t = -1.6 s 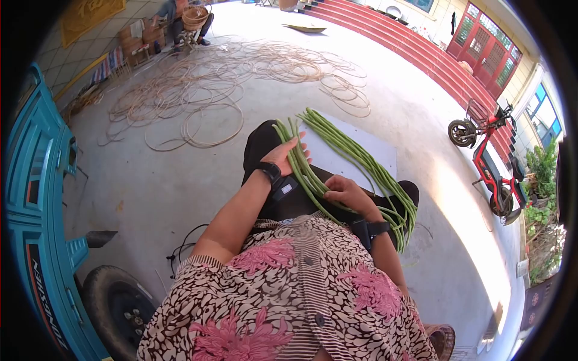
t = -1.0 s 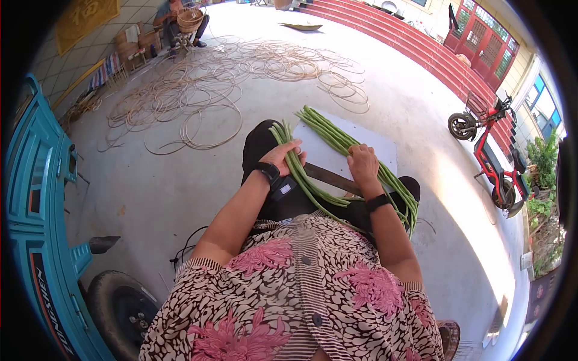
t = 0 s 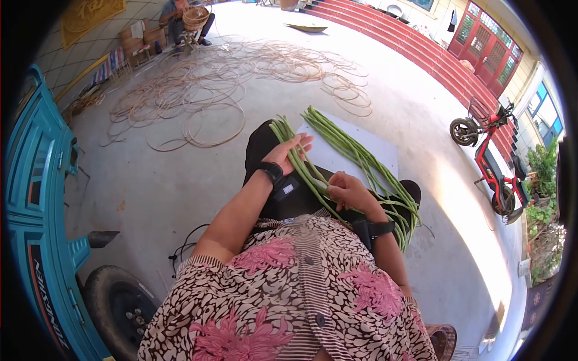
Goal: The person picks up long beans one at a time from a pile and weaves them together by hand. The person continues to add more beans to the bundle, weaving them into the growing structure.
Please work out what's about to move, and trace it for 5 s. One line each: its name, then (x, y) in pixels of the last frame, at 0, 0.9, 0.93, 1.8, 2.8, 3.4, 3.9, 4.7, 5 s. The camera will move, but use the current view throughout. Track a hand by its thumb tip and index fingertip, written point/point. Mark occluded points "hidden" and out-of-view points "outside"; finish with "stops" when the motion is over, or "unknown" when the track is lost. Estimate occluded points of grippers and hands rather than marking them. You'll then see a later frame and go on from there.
bunch of green long beans: (309, 178) (309, 189) (308, 188) (308, 188) (313, 184) stops
right hand: (331, 188)/(331, 187) (362, 161)/(367, 154) (360, 159)/(365, 153) (347, 145)/(349, 141) (332, 194)/(331, 188) (330, 185)/(328, 184) (344, 160)/(345, 150) (349, 149)/(350, 143) (350, 143)/(353, 138)

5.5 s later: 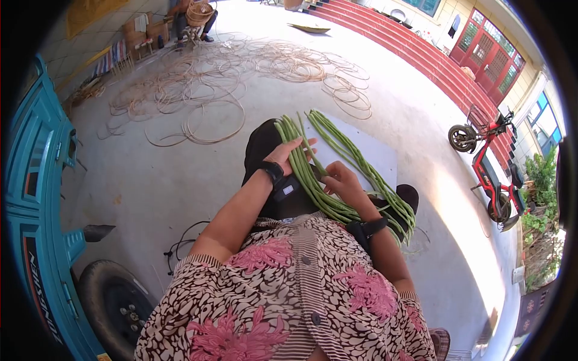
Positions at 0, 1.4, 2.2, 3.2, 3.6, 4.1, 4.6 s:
right hand: (325, 179)/(327, 174) (381, 178)/(383, 178) (331, 157)/(335, 153) (326, 180)/(328, 175) (321, 165)/(322, 162) (348, 151)/(354, 145) (344, 142)/(348, 144)

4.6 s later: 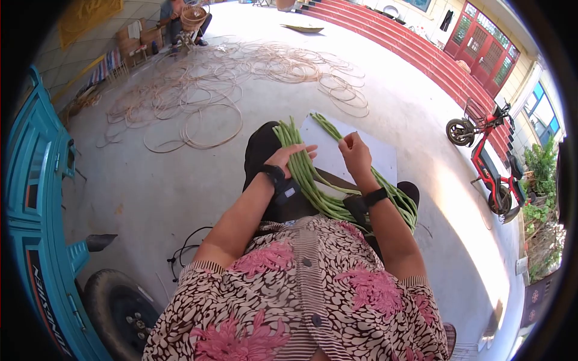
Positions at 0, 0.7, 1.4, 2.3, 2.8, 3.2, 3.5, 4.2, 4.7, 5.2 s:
single green long bean: hidden hidden hidden (349, 150) (349, 150) (349, 150) (349, 150) (349, 150) (353, 152) (337, 156)
left hand: (302, 146)/(304, 146) (303, 147)/(306, 139) (300, 146)/(302, 142) (300, 147)/(305, 148) (303, 146)/(310, 145) (307, 149)/(316, 143) (306, 150)/(316, 146) (307, 149)/(313, 146) (307, 148)/(307, 146) (305, 149)/(307, 150)
right hand: (342, 142)/(346, 145) (321, 182)/(325, 181) (351, 153)/(356, 147) (329, 172)/(326, 167) (327, 180)/(326, 175) (327, 179)/(327, 175) (327, 181)/(328, 177) (326, 180)/(328, 180) (356, 158)/(362, 156) (341, 160)/(339, 157)

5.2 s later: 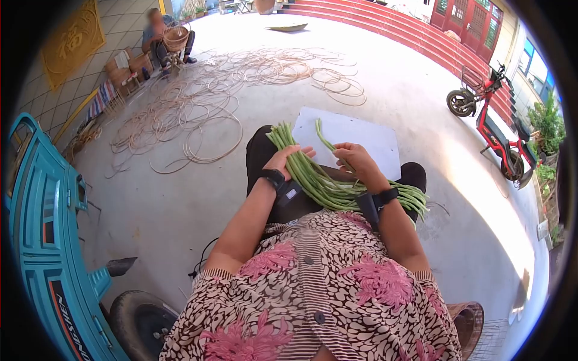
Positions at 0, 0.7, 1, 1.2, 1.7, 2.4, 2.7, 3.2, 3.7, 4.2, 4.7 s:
bunch of green long beans: (321, 187) (319, 185) (319, 184) (323, 186) (333, 155) (349, 153) (356, 154) (363, 158) (364, 160) (357, 151) (357, 151)
left hand: (297, 147)/(301, 148) (295, 146)/(300, 139) (294, 145)/(299, 141) (297, 141)/(300, 139) (312, 94)/(313, 96) (308, 103)/(298, 104) (356, 165)/(361, 148) (355, 164)/(355, 150) (349, 166)/(358, 140) (293, 145)/(293, 141) (294, 135)/(302, 136)
right hand: (335, 151)/(333, 149) (327, 181)/(327, 178) (331, 181)/(331, 179) (332, 174)/(335, 157) (348, 194)/(340, 176) (375, 169)/(371, 155) (376, 168)/(371, 156) (418, 197)/(411, 167) (423, 194)/(422, 180) (350, 163)/(351, 160) (355, 188)/(356, 182)

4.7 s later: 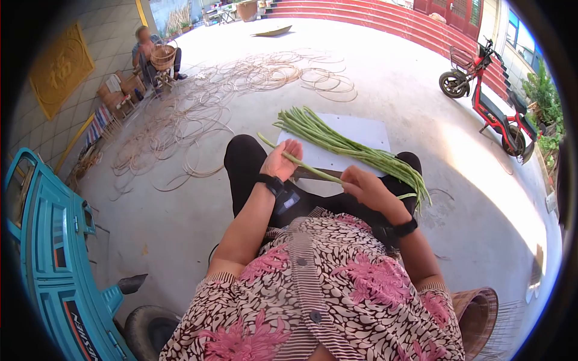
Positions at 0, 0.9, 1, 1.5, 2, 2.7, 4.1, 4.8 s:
small bunch of green long beans: (312, 170) (308, 187) (307, 185) (308, 184) (310, 187) (309, 186) (312, 185) (314, 186)
right hand: (346, 186)/(346, 179) (331, 161)/(332, 156) (329, 179)/(328, 173) (338, 197)/(338, 190) (338, 185)/(339, 178) (335, 150)/(336, 142) (334, 176)/(332, 168) (333, 191)/(330, 188)

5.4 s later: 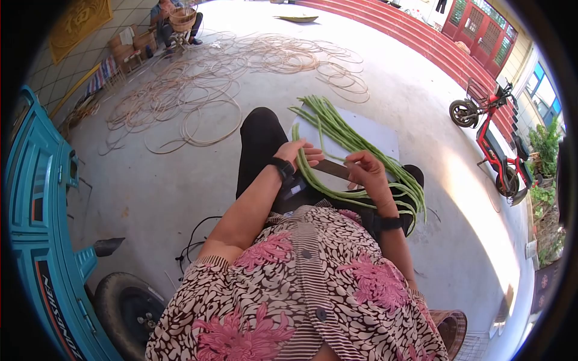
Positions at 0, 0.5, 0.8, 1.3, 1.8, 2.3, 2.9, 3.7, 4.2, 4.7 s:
small bunch of green long beans: (317, 183) (322, 174) (324, 172) (328, 176) (315, 171) (315, 170) (315, 174) (313, 166) (319, 168) (318, 174)
left hand: (303, 138)/(311, 146) (295, 128)/(304, 128) (293, 122)/(304, 118) (275, 117)/(283, 113) (278, 122)/(287, 119) (280, 122)/(289, 119) (285, 123)/(294, 123) (284, 122)/(292, 117) (283, 120)/(287, 125) (298, 131)/(298, 129)
right hand: (348, 169)/(348, 163) (349, 187)/(348, 183) (358, 182)/(357, 178) (409, 181)/(411, 180) (336, 148)/(342, 140) (335, 144)/(342, 139) (332, 142)/(335, 139) (323, 167)/(323, 165) (343, 151)/(344, 155) (345, 147)/(348, 138)

